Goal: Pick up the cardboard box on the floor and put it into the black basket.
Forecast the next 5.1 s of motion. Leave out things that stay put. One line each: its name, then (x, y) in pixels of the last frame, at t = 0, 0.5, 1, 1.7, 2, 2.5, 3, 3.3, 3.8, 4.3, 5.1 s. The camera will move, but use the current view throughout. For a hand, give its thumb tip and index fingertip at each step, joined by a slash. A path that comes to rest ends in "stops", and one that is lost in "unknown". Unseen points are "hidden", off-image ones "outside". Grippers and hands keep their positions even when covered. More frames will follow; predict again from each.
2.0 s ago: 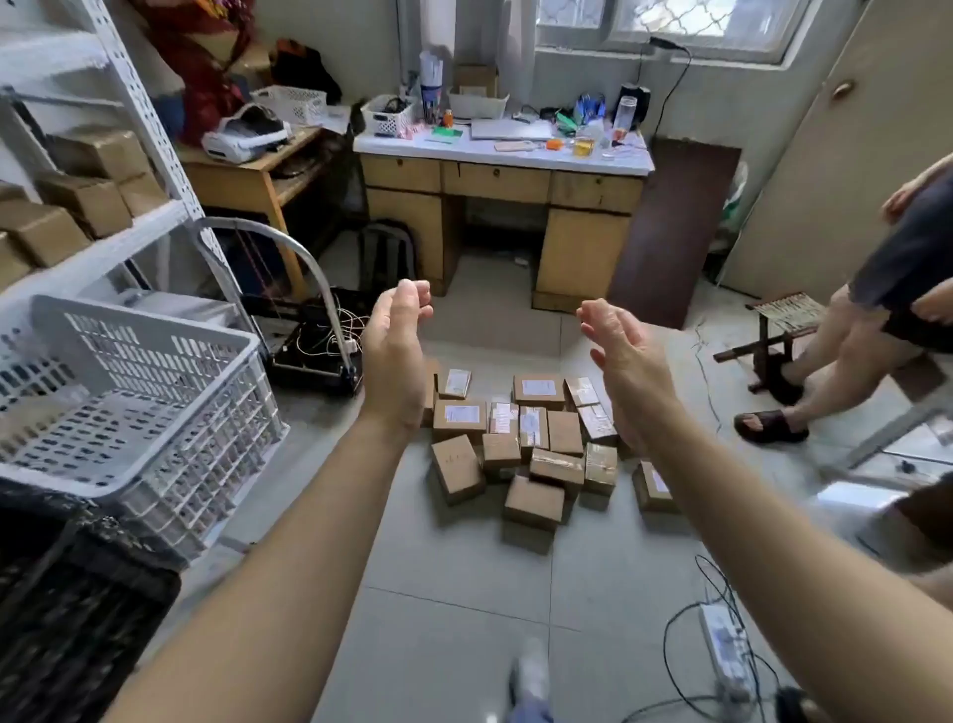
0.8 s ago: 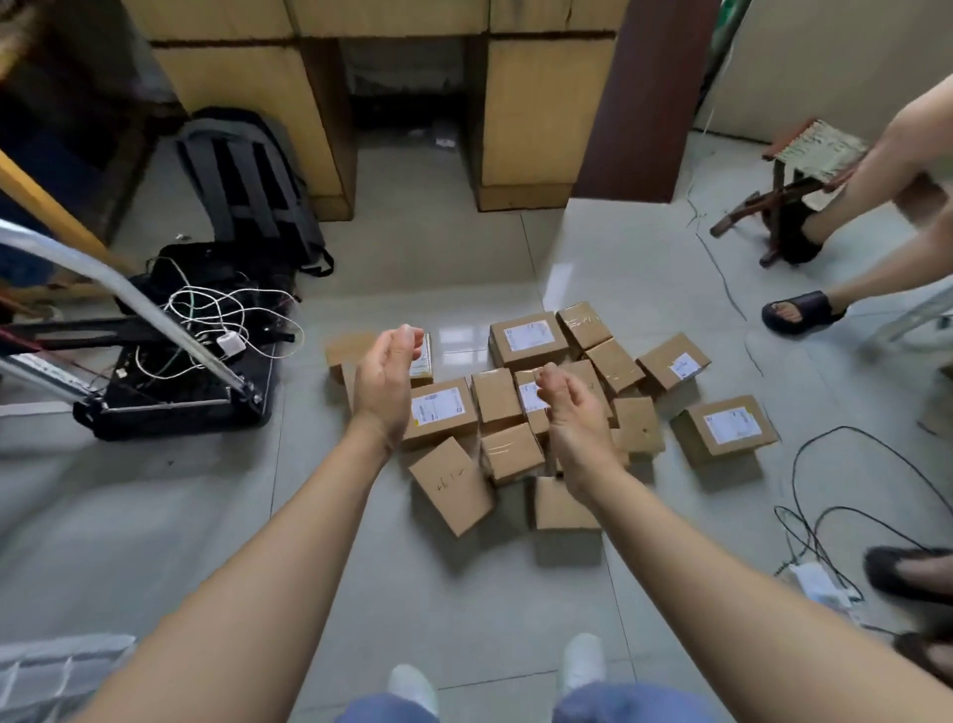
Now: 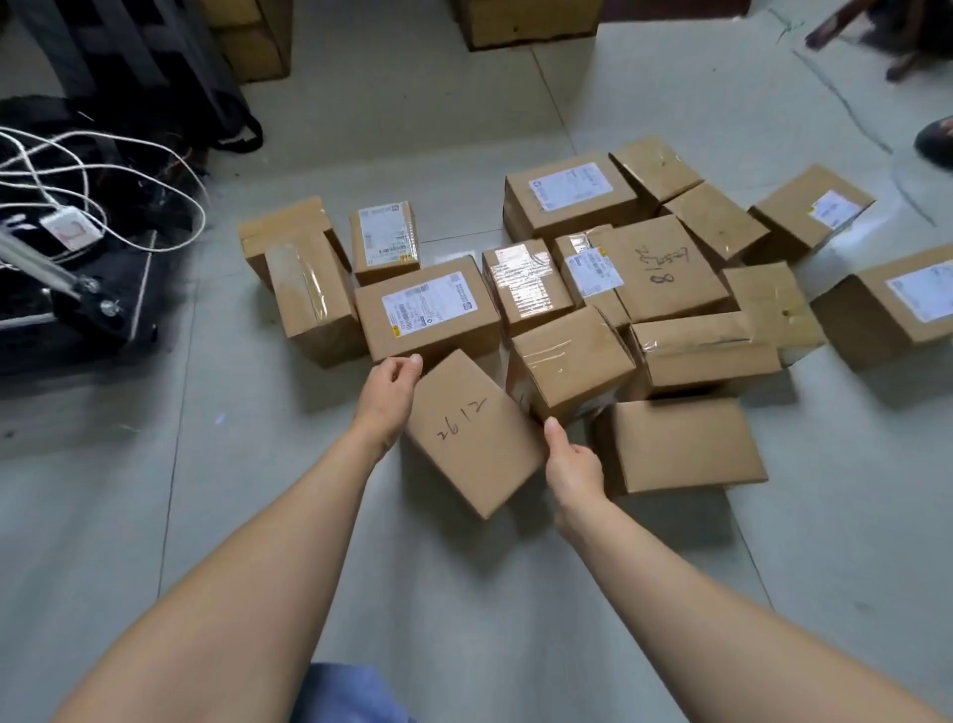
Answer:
cardboard box marked 2612: (475, 432) (465, 431) (407, 187) hidden hidden hidden hidden hidden hidden hidden hidden
left hand: (416, 354)/(422, 367) (415, 369)/(401, 388) (180, 111)/(231, 168) unknown
right hand: (551, 421)/(547, 445) (509, 433)/(526, 447) (521, 91)/(584, 133) unknown

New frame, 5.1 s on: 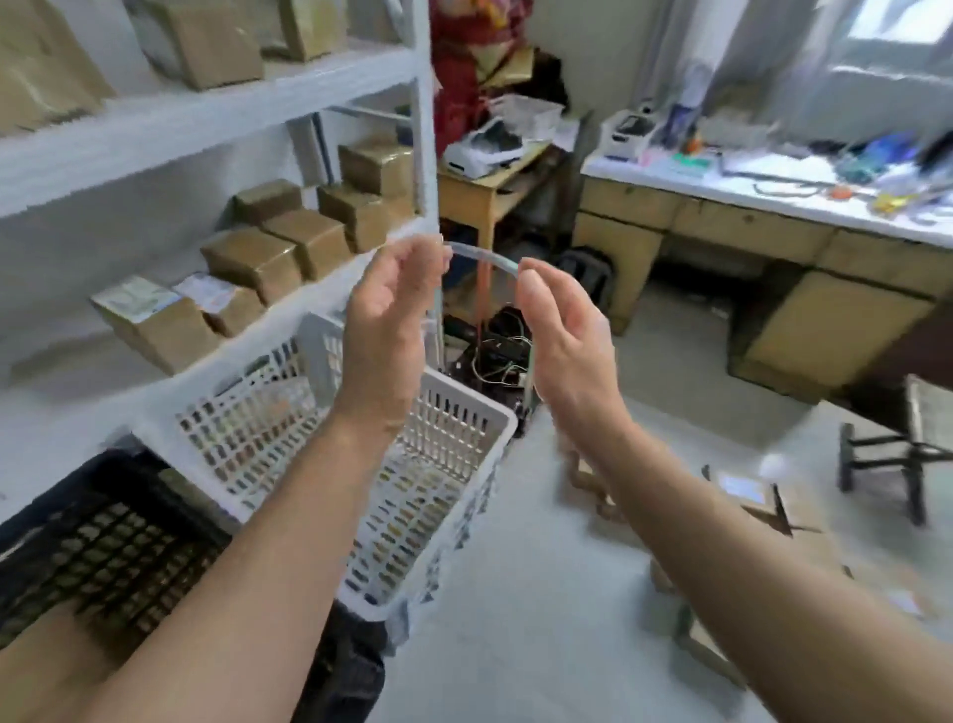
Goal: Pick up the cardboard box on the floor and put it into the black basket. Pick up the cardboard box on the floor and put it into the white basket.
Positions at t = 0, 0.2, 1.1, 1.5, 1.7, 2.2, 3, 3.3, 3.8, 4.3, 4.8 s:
cardboard box with white shipping label: (644, 499) (644, 499) (644, 499) (644, 499) (644, 499) (644, 499) (643, 499) (648, 494) (654, 479) (660, 472) (708, 413)
left hand: (451, 233)/(461, 248) (742, 260)/(720, 273) (795, 308)/(805, 321) (700, 360)/(711, 371) (664, 408)/(674, 417) (631, 462)/(636, 472) (623, 476)/(627, 486) (627, 468)/(628, 479) (633, 453)/(629, 462) (635, 441)/(636, 451) (666, 371)/(673, 389)
right hand: (523, 280)/(510, 268) (820, 307)/(803, 291) (909, 358)/(899, 360) (774, 391)/(768, 396) (737, 434)/(731, 438) (687, 484)/(679, 488) (677, 492)/(662, 499) (686, 484)/(682, 497) (699, 472)/(694, 486) (706, 467)/(704, 480) (779, 391)/(758, 410)

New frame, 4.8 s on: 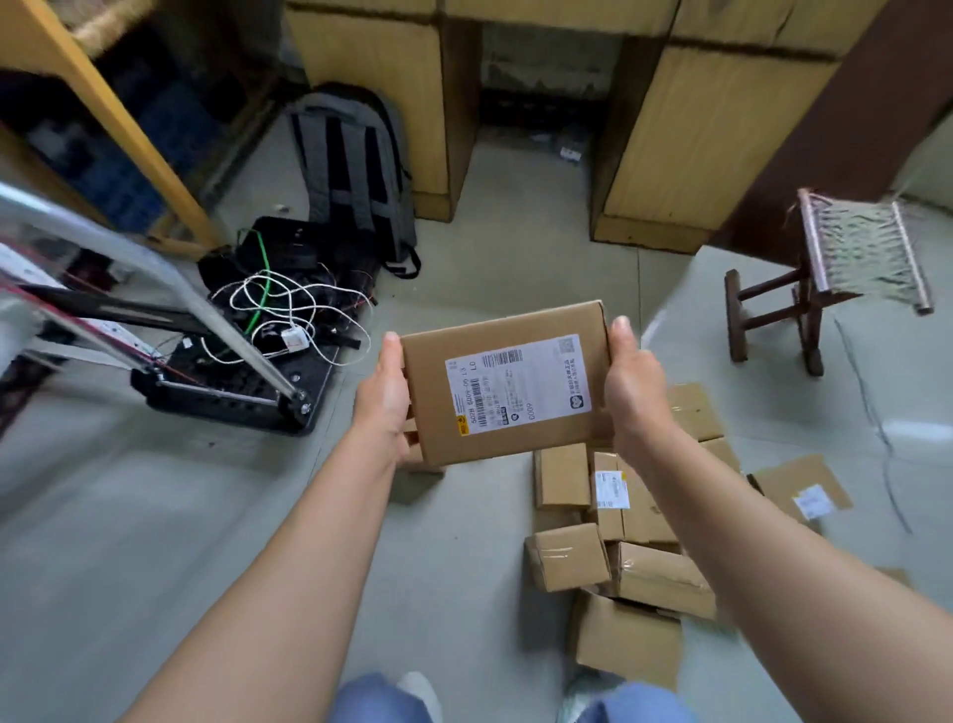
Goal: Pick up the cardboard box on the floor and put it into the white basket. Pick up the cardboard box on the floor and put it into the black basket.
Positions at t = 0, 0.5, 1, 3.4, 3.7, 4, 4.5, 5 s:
cardboard box with white shipping label: (509, 383) (293, 140) outside outside outside outside stops
left hand: (393, 333)/(428, 360) outside unknown
right hand: (620, 318)/(592, 356) outside unknown

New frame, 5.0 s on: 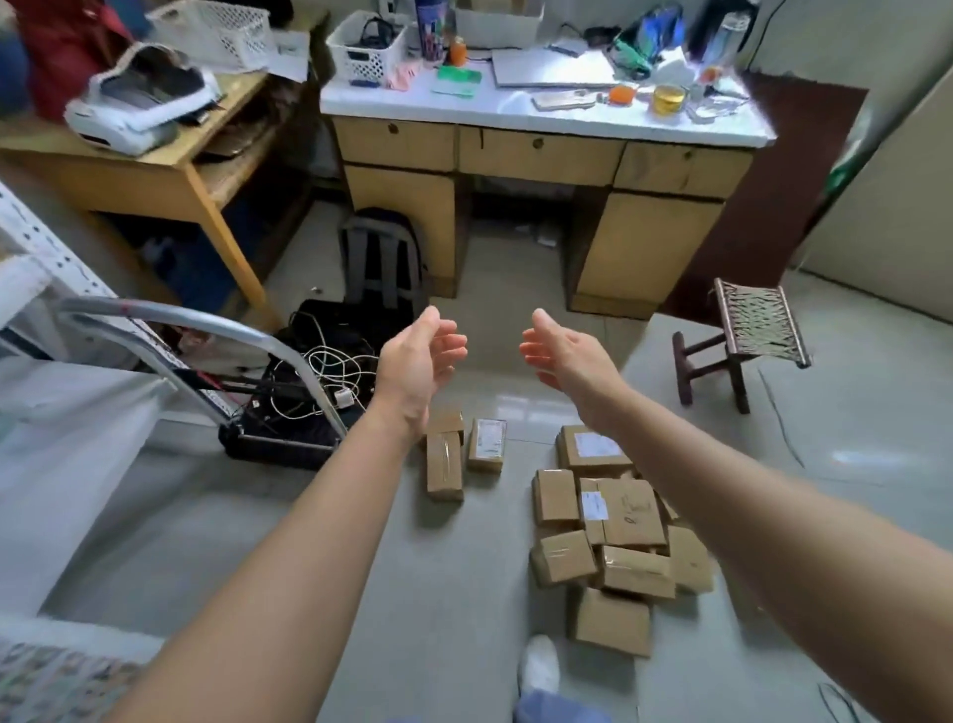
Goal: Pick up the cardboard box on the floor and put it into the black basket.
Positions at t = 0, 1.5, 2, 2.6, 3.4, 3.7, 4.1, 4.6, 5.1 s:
taped cardboard box marked 2613: (444, 464) (442, 474) (446, 482) (475, 454) (236, 303) outside hidden hidden outside
left hand: (432, 312)/(459, 329) (449, 470)/(433, 434) (429, 461)/(419, 452) (445, 431)/(446, 438) (87, 291)/(103, 307) outside unknown
right hand: (534, 310)/(518, 335) (465, 476)/(452, 485) (468, 485)/(464, 489) (507, 437)/(500, 443) (299, 226)/(299, 246) outside unknown

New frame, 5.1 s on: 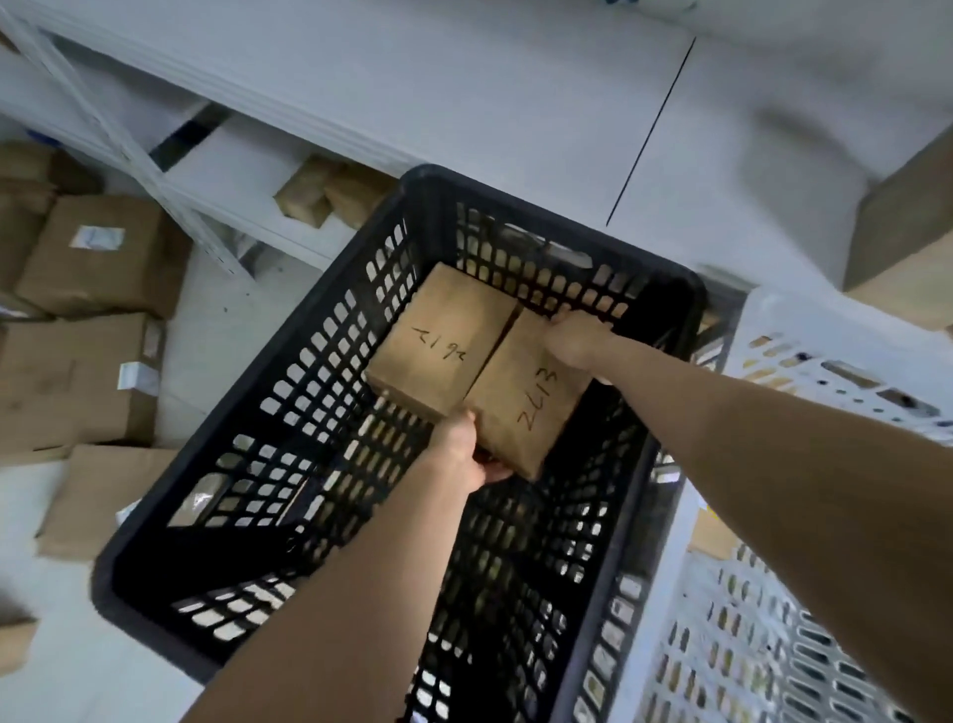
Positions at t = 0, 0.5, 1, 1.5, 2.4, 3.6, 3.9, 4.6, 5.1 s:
left hand: (476, 407)/(488, 415) (489, 400)/(506, 404) (628, 258)/(638, 265) unknown
right hand: (548, 328)/(559, 323) (564, 328)/(564, 325) (746, 254)/(701, 293) unknown

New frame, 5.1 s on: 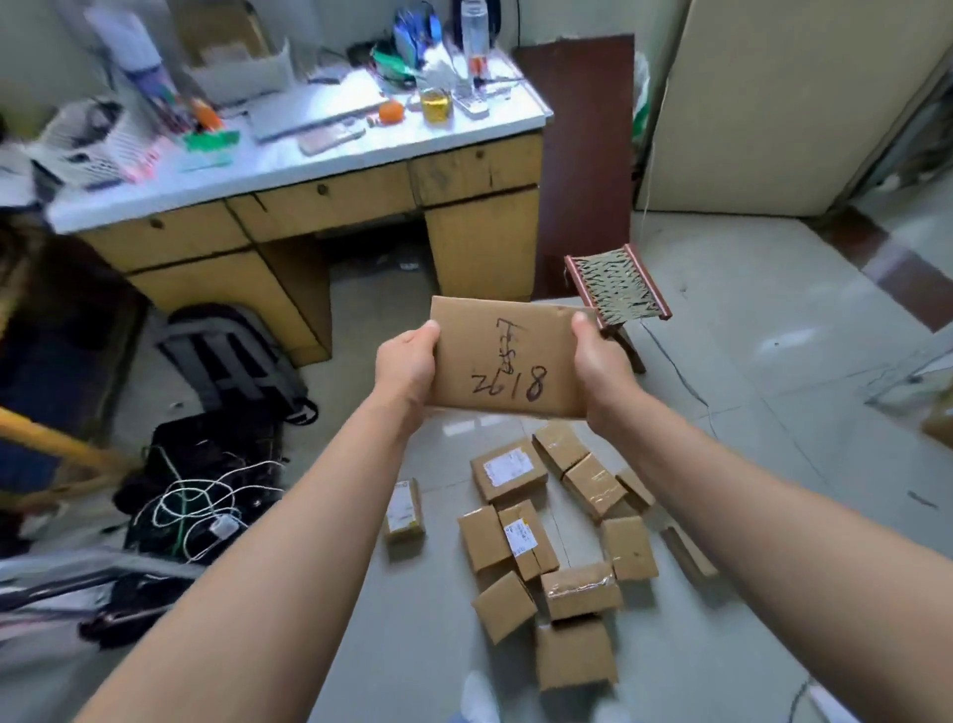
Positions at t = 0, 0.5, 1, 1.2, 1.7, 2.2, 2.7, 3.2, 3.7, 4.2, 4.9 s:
cardboard box marked 2618: (509, 358) (172, 590) hidden hidden hidden hidden hidden hidden hidden hidden hidden
left hand: (433, 320)/(449, 337) outside unknown
right hand: (579, 309)/(562, 342) (266, 398)/(285, 442) unknown

